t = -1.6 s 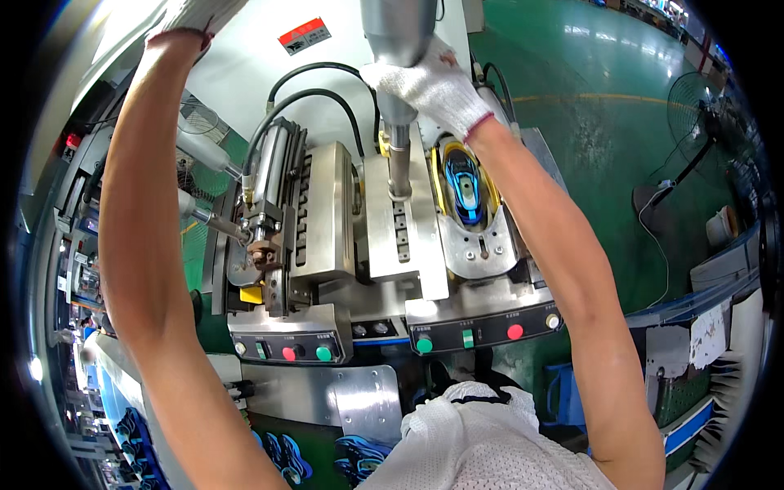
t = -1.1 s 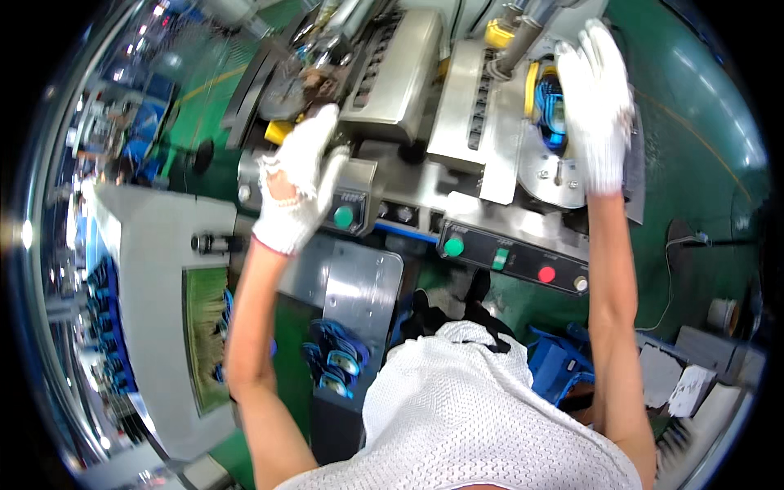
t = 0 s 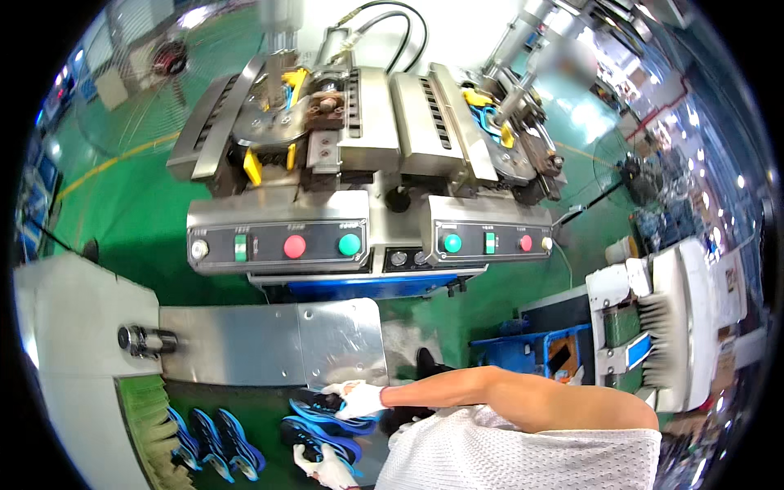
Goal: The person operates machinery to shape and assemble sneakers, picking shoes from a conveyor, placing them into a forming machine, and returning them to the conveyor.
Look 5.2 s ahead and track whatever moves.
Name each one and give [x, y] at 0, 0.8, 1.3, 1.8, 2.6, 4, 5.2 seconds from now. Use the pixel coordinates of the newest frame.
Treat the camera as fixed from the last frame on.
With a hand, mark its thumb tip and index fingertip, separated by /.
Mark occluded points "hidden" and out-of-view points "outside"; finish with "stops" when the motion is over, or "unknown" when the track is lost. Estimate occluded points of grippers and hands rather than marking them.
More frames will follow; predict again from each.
black and blue sneaker: [318, 442] [633, 323] [647, 311] hidden hidden hidden hidden
black and blue sneaker: [331, 410] [644, 368] [640, 364] [643, 321] hidden hidden hidden
black and blue sneaker: [287, 93] [287, 93] [287, 93] [287, 93] [287, 93] [254, 110] [293, 405]
black and blue sneaker: [240, 443] [240, 443] [240, 443] [240, 443] [258, 421] [401, 201] [275, 138]
left hand: [328, 450]/[303, 447] [617, 331]/[631, 313] [640, 323]/[644, 302] [321, 365]/[309, 369] [261, 423]/[246, 428] [249, 105]/[222, 105] [309, 409]/[291, 419]
right hand: [342, 417]/[326, 390] [640, 378]/[645, 383] [642, 358]/[644, 369] [498, 341]/[495, 329] [415, 320]/[411, 305] [427, 203]/[411, 198] [267, 135]/[272, 133]

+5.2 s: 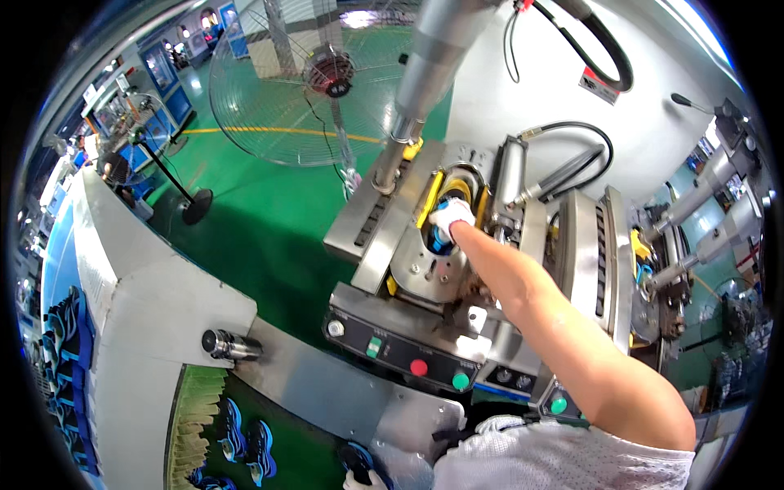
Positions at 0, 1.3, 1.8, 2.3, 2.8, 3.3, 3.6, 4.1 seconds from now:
black and blue sneaker: [360, 464] [374, 476] stops
black and blue sneaker: [446, 223] [457, 211] stops
black and blue sneaker: outside outside outside outside outside outside outside [454, 463]
left hand: [372, 472]/[351, 471] [310, 229]/[278, 187] outside outside [330, 458]/[304, 447] outside outside [449, 481]/[456, 473]
right hand: [439, 217]/[444, 215] [397, 81]/[415, 64] [393, 71]/[405, 69] [394, 69]/[407, 72] [463, 375]/[461, 339] [468, 419]/[471, 387] [483, 453]/[499, 423] [447, 479]/[459, 449]

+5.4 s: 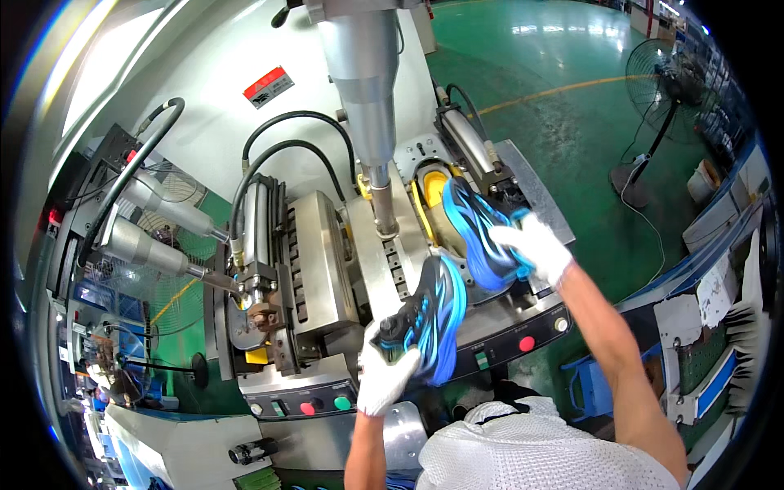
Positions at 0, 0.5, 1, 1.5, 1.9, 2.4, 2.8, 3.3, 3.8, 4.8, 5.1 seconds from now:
black and blue sneaker: [384, 488] [384, 488] [384, 488] [381, 474] [392, 442] [622, 425] [720, 364] [708, 393] hidden hidden hidden
black and blue sneaker: [428, 321] [382, 465] [376, 461] [372, 460] [417, 447] [656, 452] [714, 414] [712, 438] hidden hidden hidden
black and blue sneaker: [485, 235] [458, 206] [443, 222] stops
black and blue sneaker: outside outside outside outside outside outside outside outside outside outside [367, 489]
left hand: [416, 351]/[391, 320] [392, 471]/[368, 478] [410, 459]/[393, 466] [408, 473]/[391, 481] [416, 460]/[412, 468] [588, 447]/[574, 424] [693, 378]/[708, 348] [594, 440]/[604, 430] [467, 485]/[468, 470] outside outside/[346, 484]
right hand: [494, 235]/[497, 233] [444, 204]/[461, 201] [452, 362]/[430, 339] [408, 469]/[401, 448] [427, 451]/[444, 439] [638, 460]/[639, 454] [714, 410]/[725, 414] [594, 439]/[585, 431] outside [391, 479]/[394, 465] [362, 480]/outside

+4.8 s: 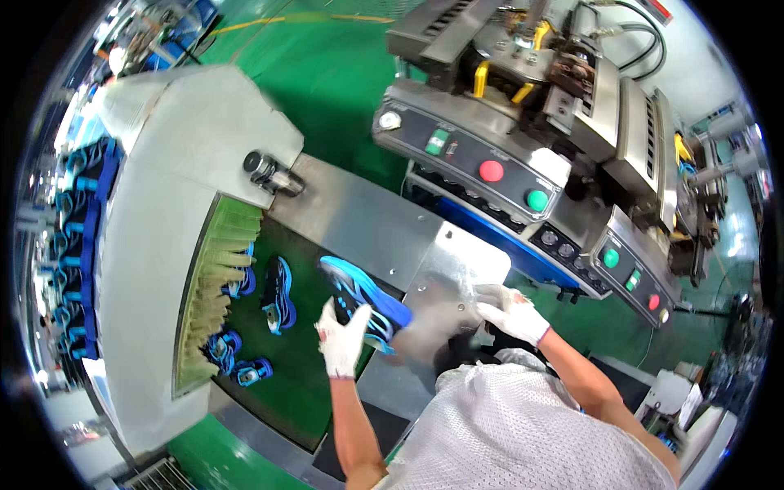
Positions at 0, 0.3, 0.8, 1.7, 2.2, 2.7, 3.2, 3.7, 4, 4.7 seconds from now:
black and blue sneaker: hidden [541, 40] [541, 40] [541, 40] [506, 58] [460, 133] [404, 331] [393, 325] [404, 344] [404, 340]
black and blue sneaker: [364, 303] [472, 302] [607, 220] [621, 198] [632, 208] [539, 62] [507, 70] [511, 66] [519, 43] [519, 43]
left hand: [368, 312]/[345, 300] [455, 318]/[440, 277] [578, 222]/[539, 181] [521, 86]/[507, 57] [506, 51]/[484, 34] [440, 159]/[411, 135] [414, 348]/[391, 348] [409, 340]/[390, 342] [412, 336]/[393, 334] [262, 383]/[257, 379]
right hand: [480, 309]/[480, 295] [498, 283]/[474, 298] [638, 245]/[606, 200] [628, 237]/[611, 202] [639, 245]/[624, 220] [542, 67]/[539, 65] [500, 69]/[498, 68] [494, 51]/[497, 55] [517, 199]/[518, 162] [522, 278]/[529, 243]

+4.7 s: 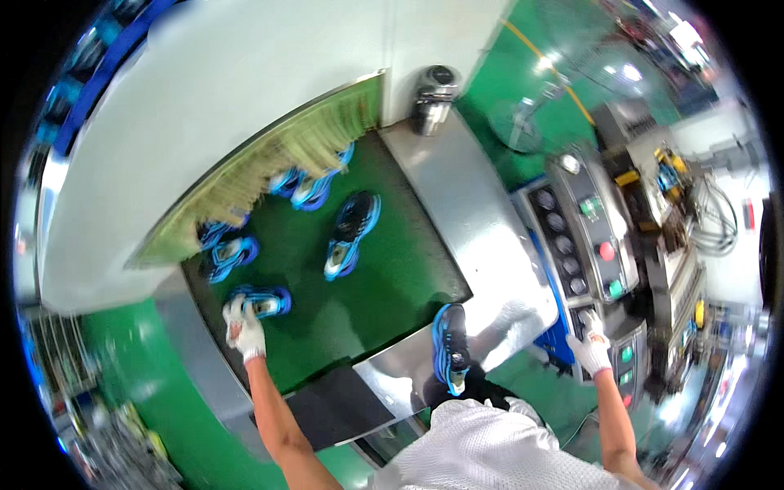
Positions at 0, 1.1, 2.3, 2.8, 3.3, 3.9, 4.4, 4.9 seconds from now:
black and blue sneaker: [451, 348] [451, 348] [451, 348] [451, 348] [451, 348] [495, 308] [584, 456] outside
black and blue sneaker: [693, 332] [693, 332] [492, 320] [480, 315] [493, 324] [538, 336] outside outside
black and blue sneaker: [260, 301] [644, 421] [676, 318] [705, 321] stops
left hand: [249, 306]/[243, 298] [679, 336]/[683, 310] [473, 336]/[452, 309] [480, 332]/[444, 318] [466, 374]/[437, 355] [493, 336]/[468, 322] [575, 463]/[588, 421] outside
right hand: [569, 340]/[586, 316] [614, 428]/[616, 423] [666, 309]/[662, 313] [661, 337]/[678, 331] [536, 361]/[559, 328] [540, 355]/[527, 359] outside/[544, 488] outside

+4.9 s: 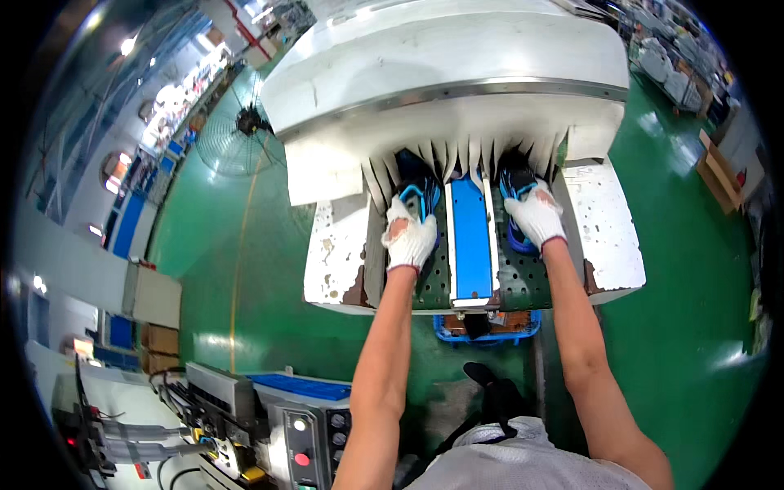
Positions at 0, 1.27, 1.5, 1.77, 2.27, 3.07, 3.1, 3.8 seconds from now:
black and blue sneaker: [416, 196] [410, 144] [409, 135] [409, 135] [409, 135] [409, 135] [409, 135] hidden
black and blue sneaker: [519, 196] [503, 136] [499, 125] [499, 125] [499, 125] [499, 125] [499, 125] hidden
left hand: [433, 220]/[398, 200] outside outside outside outside outside outside outside
right hand: [514, 201]/[540, 186] [437, 416]/[437, 403] [412, 482]/[405, 464] outside outside outside outside outside

